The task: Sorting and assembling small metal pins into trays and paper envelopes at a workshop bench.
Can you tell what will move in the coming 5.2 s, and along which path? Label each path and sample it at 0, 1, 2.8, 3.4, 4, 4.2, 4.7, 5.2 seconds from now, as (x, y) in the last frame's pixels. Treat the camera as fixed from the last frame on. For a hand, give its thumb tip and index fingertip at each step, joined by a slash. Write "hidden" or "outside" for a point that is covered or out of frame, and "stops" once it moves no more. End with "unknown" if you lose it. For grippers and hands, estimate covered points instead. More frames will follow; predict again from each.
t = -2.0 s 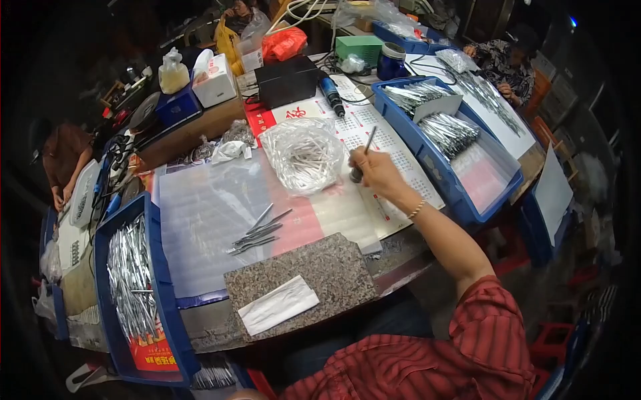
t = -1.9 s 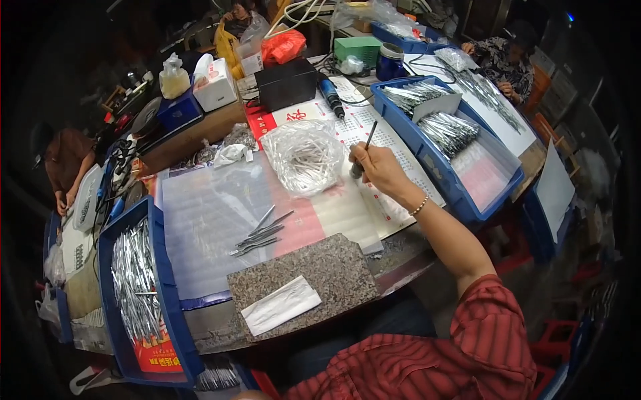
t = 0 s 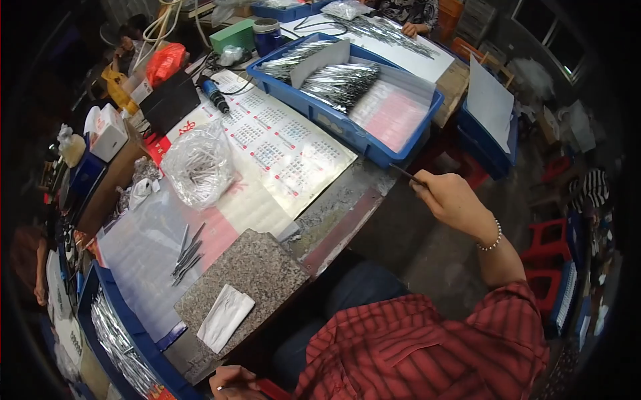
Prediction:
dark metal hand tool with thick head: (413, 178) (235, 151) (202, 156) (192, 150) (283, 302) (295, 316) (280, 313) (294, 320)
slim silver metal piece: (221, 388) (225, 381) (233, 359) (241, 378) (273, 358) (274, 359) (291, 361) (272, 366)
small white strip: hidden hidden hidden hidden (257, 346) (257, 347) (272, 339) (267, 344)
left hand: (224, 390)/(230, 363) (231, 376)/(235, 368) (232, 363)/(235, 339) (243, 375)/(242, 367) (237, 355)/(241, 342) (237, 358)/(242, 345) (261, 351)/(266, 341) (236, 358)/(242, 345)
right hand: (419, 191)/(422, 189) (209, 139)/(205, 151) (212, 167)/(216, 164) (207, 158)/(202, 154) (273, 337)/(263, 333) (278, 341)/(267, 338) (273, 352)/(260, 346) (284, 348)/(269, 338)

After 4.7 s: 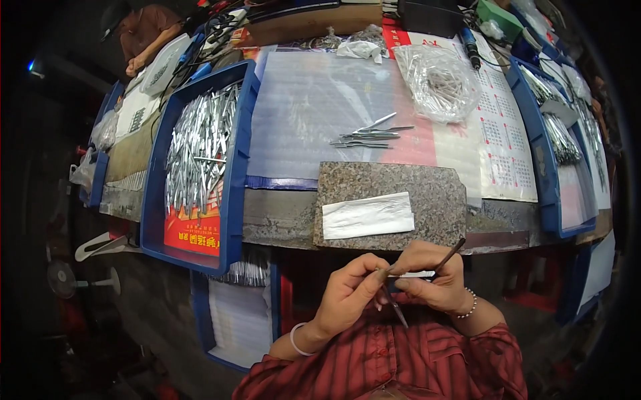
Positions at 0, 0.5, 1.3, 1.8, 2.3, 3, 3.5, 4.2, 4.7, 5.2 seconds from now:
dark metal hand tool with thick head: (447, 259) (440, 274) (400, 315) (410, 285) (425, 250) (384, 248) (386, 229) (465, 227) (407, 249) (359, 275)
slim silver metal piece: (395, 304) (378, 295) (372, 278) (374, 251) (366, 229) (349, 233) (343, 231) (355, 229) (346, 276) (324, 299)
small white strip: (413, 274) (391, 272) (368, 274) (372, 251) hidden hidden hidden hidden (342, 277) (321, 301)
left hand: (379, 274)/(388, 268) (351, 262)/(367, 255) (357, 263)/(369, 257) (354, 252)/(354, 245) (341, 239)/(344, 228) (328, 240)/(328, 228) (329, 240)/(328, 228) (317, 241)/(316, 235) (319, 285)/(321, 273) (307, 307)/(309, 303)
right hand: (398, 285)/(394, 271) (401, 288)/(401, 269) (383, 297)/(374, 282) (394, 264)/(392, 244) (380, 241)/(384, 225) (353, 257)/(362, 236) (345, 238)/(346, 218) (448, 223)/(431, 209) (371, 271)/(366, 263) (342, 291)/(337, 282)

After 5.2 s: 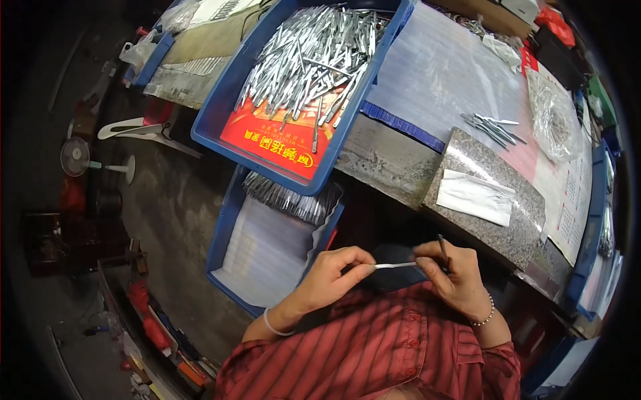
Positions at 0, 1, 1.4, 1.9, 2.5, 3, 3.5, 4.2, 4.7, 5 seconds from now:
dark metal hand tool with thick head: (445, 254) (445, 278) (445, 287) (532, 282) (546, 254) (539, 106) (575, 229) (496, 301) (473, 313) (484, 296)
slim silver metal piece: (504, 122) (504, 122) (506, 123) (512, 112) (480, 264) (441, 264) (461, 275) (459, 269) (455, 256) (466, 248)
small white strip: hidden hidden hidden hidden hidden hidden (537, 278) (468, 257) (462, 252) (472, 245)
left hand: (369, 266)/(372, 262) (288, 244)/(312, 264) (497, 122)/(499, 113) (518, 117)/(516, 109) (472, 245)/(480, 236) (446, 243)/(452, 239) (462, 249)/(471, 242) (459, 236)/(468, 232) (459, 237)/(464, 234) (459, 240)/(469, 232)
right hand: (421, 263)/(419, 253) (435, 286)/(434, 278) (440, 298)/(440, 288) (512, 277)/(516, 260) (523, 251)/(525, 245) (543, 126)/(542, 126) (536, 239)/(540, 234) (476, 282)/(481, 265) (465, 281)/(470, 267) (484, 270)/(489, 250)

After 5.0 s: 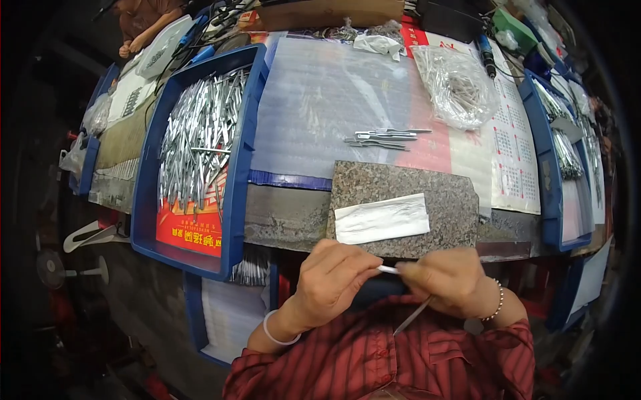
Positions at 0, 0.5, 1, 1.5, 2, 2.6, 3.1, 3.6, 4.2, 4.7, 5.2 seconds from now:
dark metal hand tool with thick head: (418, 311) (490, 282) (430, 273) (382, 251) (468, 250) (457, 225) (441, 266) (396, 279) (378, 394) (468, 269) (504, 123)
slim silver metal piece: (389, 269) (387, 234) (371, 238) (348, 240) (375, 234) (373, 255) (367, 291) (316, 301) hidden hidden hidden
slim silver metal piece: hidden hidden hidden hidden hidden hidden hidden hidden hidden (392, 132) (394, 187)
small white strip: (387, 269) hidden hidden hidden hidden (369, 256) (370, 289) (316, 301) hidden hidden hidden
left hand: (372, 269)/(377, 259) (358, 245)/(362, 234) (356, 249)/(359, 237) (341, 248)/(342, 237) (342, 246)/(342, 239) (331, 267)/(330, 265) (340, 299)/(347, 289) (298, 312)/(299, 308) (250, 284)/(247, 277) (382, 132)/(377, 127) (370, 176)/(363, 169)
right hand: (413, 284)/(405, 269) (432, 252)/(432, 230) (387, 260)/(388, 244) (345, 253)/(358, 240) (473, 249)/(438, 229) (436, 246)/(419, 230) (399, 282)/(394, 274) (370, 291)/(366, 288) (384, 395)/(373, 385) (438, 342)/(434, 338) (490, 143)/(489, 143)

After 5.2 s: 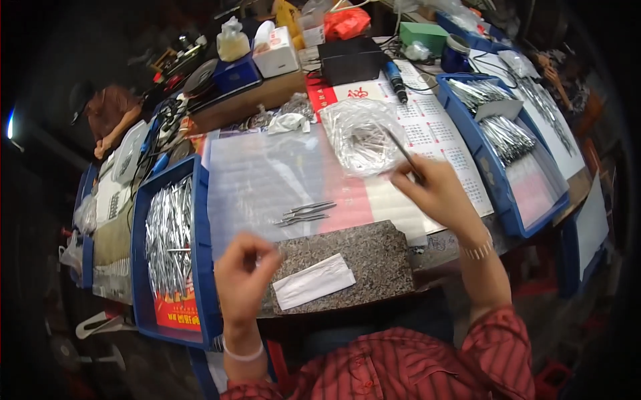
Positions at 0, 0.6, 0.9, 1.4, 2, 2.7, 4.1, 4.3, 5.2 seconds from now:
dark metal hand tool with thick head: (405, 155) (346, 136) (357, 127) (392, 257) (377, 335) (372, 344) (355, 277) (363, 315) (321, 296)
slim silver metal piece: (319, 252) (325, 341) (329, 345) (353, 325) (333, 328) (329, 326) (318, 294) (309, 302) (299, 302)
small white strip: hidden hidden hidden (350, 296) (325, 318) (322, 321) hidden hidden hidden
left hand: (280, 256)/(270, 254) (301, 335)/(302, 327) (305, 336)/(306, 328) (318, 307)/(321, 295) (307, 316)/(313, 306) (309, 314)/(313, 305) (299, 308)/(297, 298) (298, 309)/(297, 300) (288, 308)/(285, 303)
right hand: (394, 182)/(395, 181) (367, 146)/(366, 143) (369, 144)/(370, 140) (355, 299)/(354, 288) (351, 326)/(336, 319) (351, 331)/(335, 324) (329, 282)/(327, 272) (324, 309)/(312, 298) (291, 304)/(298, 293)

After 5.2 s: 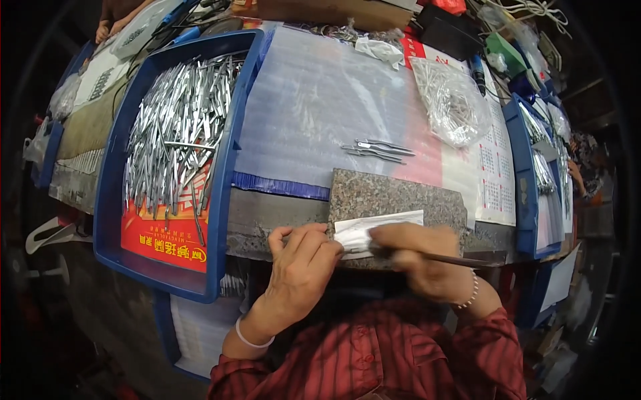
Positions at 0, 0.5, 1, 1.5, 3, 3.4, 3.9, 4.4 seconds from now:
dark metal hand tool with thick head: (426, 256) (494, 267) (440, 275) (424, 278) (398, 315) (487, 252) (430, 97) (481, 93)
slim silver metal piece: (357, 255) (371, 263) (376, 305) (370, 306) hidden hidden hidden hidden
slim silver metal piece: hidden hidden hidden hidden hidden (368, 128) (366, 280) (383, 293)
left hand: (334, 259)/(339, 252) (328, 273)/(331, 271) (347, 317)/(352, 306) (341, 316)/(343, 308) (380, 163)/(382, 150) (355, 139)/(350, 133) (355, 286)/(355, 276) (371, 289)/(376, 277)
right hand: (382, 260)/(386, 247) (480, 253)/(464, 249) (405, 297)/(395, 292) (394, 294)/(381, 289) (389, 324)/(382, 312) (468, 257)/(467, 250) (442, 117)/(439, 116) (466, 106)/(470, 105)

